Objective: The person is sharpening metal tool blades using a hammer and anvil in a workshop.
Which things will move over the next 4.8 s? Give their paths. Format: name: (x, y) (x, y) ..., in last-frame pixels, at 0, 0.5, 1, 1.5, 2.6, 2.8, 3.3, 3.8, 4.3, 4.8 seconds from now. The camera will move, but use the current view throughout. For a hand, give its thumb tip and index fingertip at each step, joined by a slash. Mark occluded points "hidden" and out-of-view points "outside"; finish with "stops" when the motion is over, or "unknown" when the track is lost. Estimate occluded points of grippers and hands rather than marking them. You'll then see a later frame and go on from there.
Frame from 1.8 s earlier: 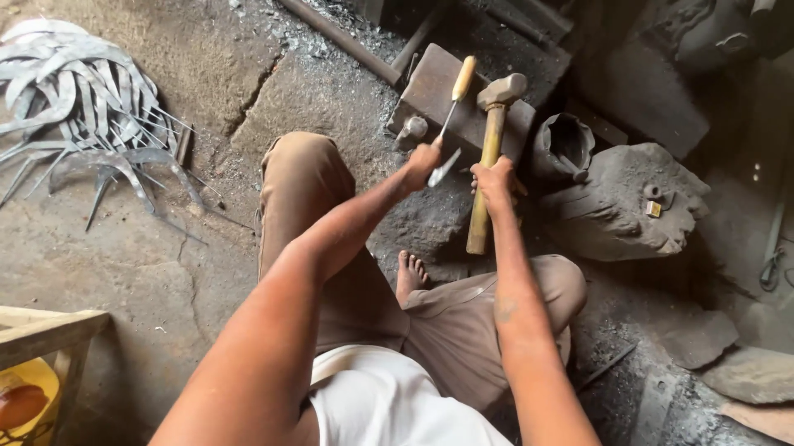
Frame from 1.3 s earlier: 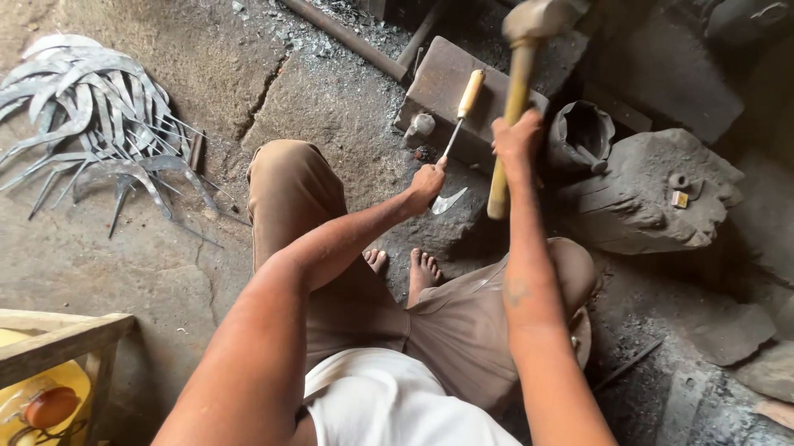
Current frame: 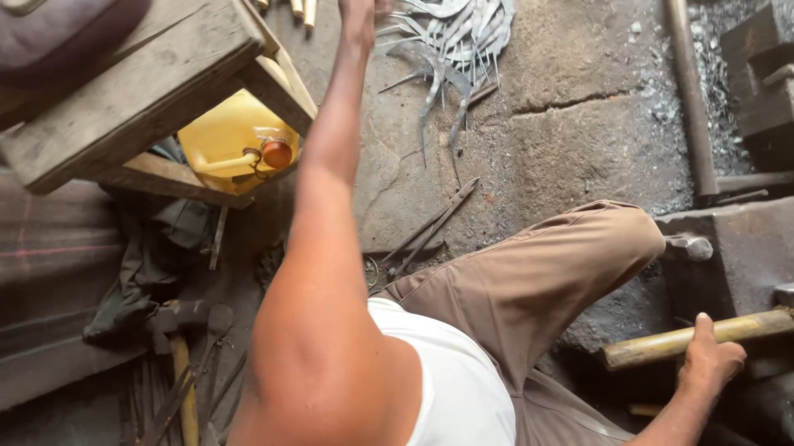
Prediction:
hammer with yellow wooden handle: (726, 330) (708, 334) (692, 333) (705, 330) (717, 393) outside (718, 394) outside outside outside
curved sickle blade: hidden (436, 70) (438, 78) (460, 161) (695, 304) (694, 319) (704, 319) (701, 321) (699, 313) (703, 303)
mottled curved sickle blade: hidden (460, 82) (448, 89) (462, 182) stops
right hand: (699, 315)/(706, 335) (701, 316)/(710, 331) (703, 317)/(733, 328) (694, 318)/(707, 329) (699, 366)/(694, 377) (766, 416)/(773, 428) (679, 380)/(690, 390) outside (789, 431)/outside (728, 386)/(739, 403)

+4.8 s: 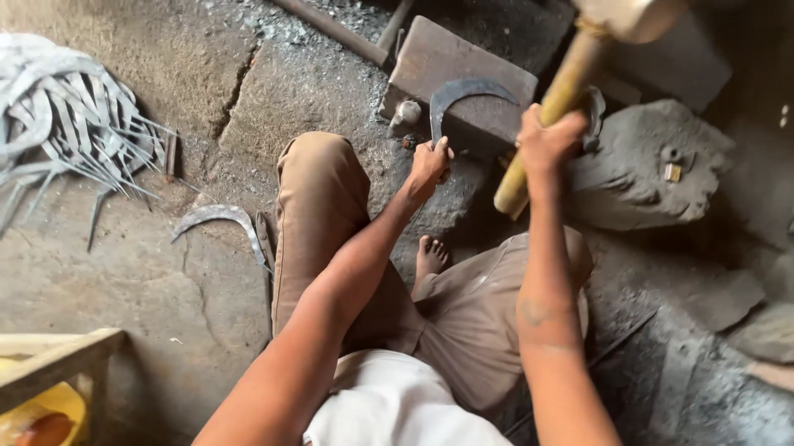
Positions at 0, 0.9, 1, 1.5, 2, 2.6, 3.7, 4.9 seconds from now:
hammer with yellow wooden handle: (564, 93) (539, 120) (536, 124) (502, 141) (500, 150) (486, 152) (473, 140) (464, 147)
curved sickle blade: (447, 95) (438, 95) (439, 95) (419, 83) (440, 96) (399, 115) (401, 107) (406, 132)
left hand: (445, 137)/(447, 156) (439, 140)/(445, 157) (439, 141)/(444, 158) (422, 124)/(431, 137) (447, 138)/(446, 129) (393, 127)/(402, 135) (394, 123)/(396, 133) (394, 141)/(387, 148)
right hand: (501, 127)/(515, 128) (515, 132)/(530, 131) (516, 135)/(532, 132) (482, 144)/(490, 144) (451, 156)/(449, 161) (482, 144)/(500, 143) (458, 150)/(471, 146) (466, 108)/(465, 137)

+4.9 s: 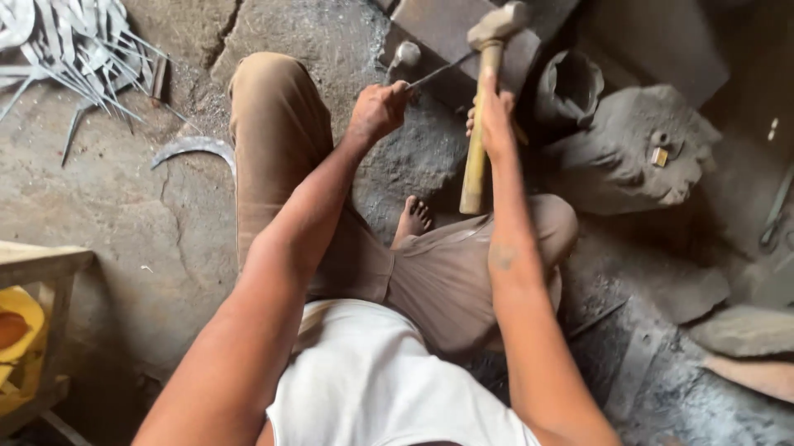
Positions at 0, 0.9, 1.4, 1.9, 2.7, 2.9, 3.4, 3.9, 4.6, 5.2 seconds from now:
hammer with yellow wooden handle: (485, 99) (517, 117) (488, 135) (512, 126) stops
curved sickle blade: (424, 79) (424, 78) (421, 73) (417, 67) (424, 58) (432, 53) (439, 100) (455, 79) (472, 131) (475, 154)
short wooden handle: hidden hidden hidden hidden hidden (509, 243) hidden hidden (574, 119) (602, 140)
left hand: (411, 86)/(402, 93) (403, 90)/(390, 97) (379, 93)/(385, 94) (411, 78)/(412, 89) (420, 74)/(419, 88) (427, 70)/(427, 83) (427, 118)/(432, 127) (425, 109)/(441, 121) (456, 140)/(457, 148) (467, 151)/(458, 161)
right hand: (492, 63)/(483, 95) (527, 53)/(509, 85) (494, 87)/(478, 96) (553, 243)/(547, 255) (493, 245)/(505, 248) (504, 238)/(511, 236) (551, 134)/(555, 132) outside (611, 74)/(599, 101) (644, 124)/(630, 132)

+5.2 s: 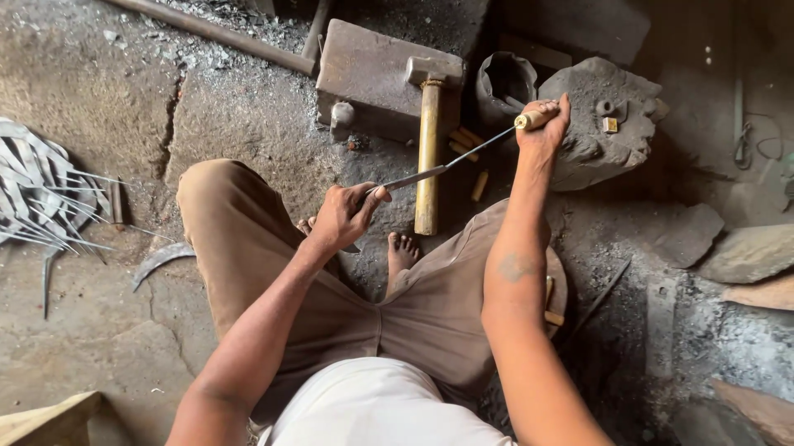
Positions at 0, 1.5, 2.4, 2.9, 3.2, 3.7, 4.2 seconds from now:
hammer with yellow wooden handle: (429, 136) (429, 136) (430, 137) (406, 130) (458, 191) (589, 308) (550, 329)
curved sickle blade: (409, 181) (376, 135) hidden hidden hidden (368, 167) hidden
short wooden handle: (535, 118) (379, 101) (352, 89) (353, 87) (352, 88) (379, 85) (383, 106)
left hand: (383, 190)/(384, 200) (398, 112)/(392, 93) (378, 85)/(365, 100) (376, 89)/(371, 97) (377, 85)/(367, 99) (388, 67)/(394, 75) (410, 77)/(402, 82)
right hand: (568, 89)/(557, 101) (375, 122)/(377, 115) (405, 101)/(414, 103) (371, 120)/(387, 114) (426, 181)/(433, 167) (529, 291)/(552, 282) (506, 310)/(530, 302)

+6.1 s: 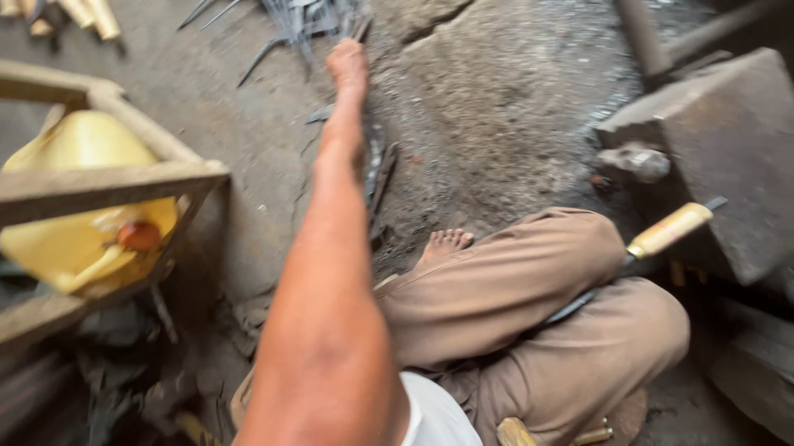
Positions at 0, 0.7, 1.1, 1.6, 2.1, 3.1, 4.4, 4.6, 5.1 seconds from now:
hammer with yellow wooden handle: hidden hidden outside outside outside outside outside outside (695, 247)
curved sickle blade: (583, 301) (583, 301) (583, 301) (583, 301) (583, 301) (583, 301) (519, 271) (512, 268) (523, 255)
short wooden handle: (670, 230) (670, 230) (670, 230) (670, 230) (670, 230) (670, 230) (677, 177) (657, 202) (655, 185)
short dark metal pipe: (360, 31) (404, 49) (429, 65) outside outside outside (570, 60) stops
left hand: (346, 51)/(343, 49) (368, 60)/(359, 55) (381, 40)/(370, 28) (710, 84)/(716, 57) (778, 198)/outside (763, 195)/(787, 183) (676, 182)/(650, 169) (640, 214)/(629, 214) (638, 190)/(622, 181)

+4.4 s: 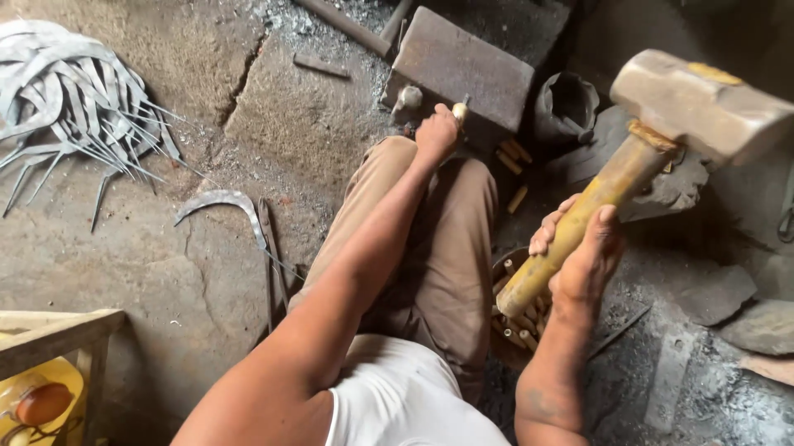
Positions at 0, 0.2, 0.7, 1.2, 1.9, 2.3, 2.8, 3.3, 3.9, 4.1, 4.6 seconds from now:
hammer with yellow wooden handle: (608, 192) (609, 167) (487, 144) (476, 137) (516, 126) (472, 145) (472, 160) (556, 115) (473, 153) (473, 175) (483, 143)
curved sickle blade: (412, 238) (409, 244) (405, 228) (401, 210) hidden hidden hidden hidden hidden hidden hidden
short wooden handle: (458, 114) (467, 138) (453, 128) (443, 120) (442, 116) (433, 120) (420, 108) (423, 100) (421, 103) (413, 105) (413, 78)
left hand: (461, 118)/(444, 121) (465, 152)/(462, 158) (448, 138)/(437, 139) (437, 127)/(431, 136) (436, 127)/(429, 135) (426, 128)/(420, 133) (448, 109)/(429, 127) (436, 106)/(436, 107) (431, 112)/(434, 112) (431, 107)/(427, 111) (421, 97)/(411, 97)
right hand: (616, 207)/(567, 203) (608, 195)/(564, 193) (483, 132)/(480, 160) (471, 127)/(470, 152) (503, 141)/(488, 158) (465, 133)/(463, 162) (472, 149)/(467, 179) (530, 138)/(517, 141) (450, 148)/(457, 158) (455, 156)/(464, 165) (472, 119)/(480, 131)

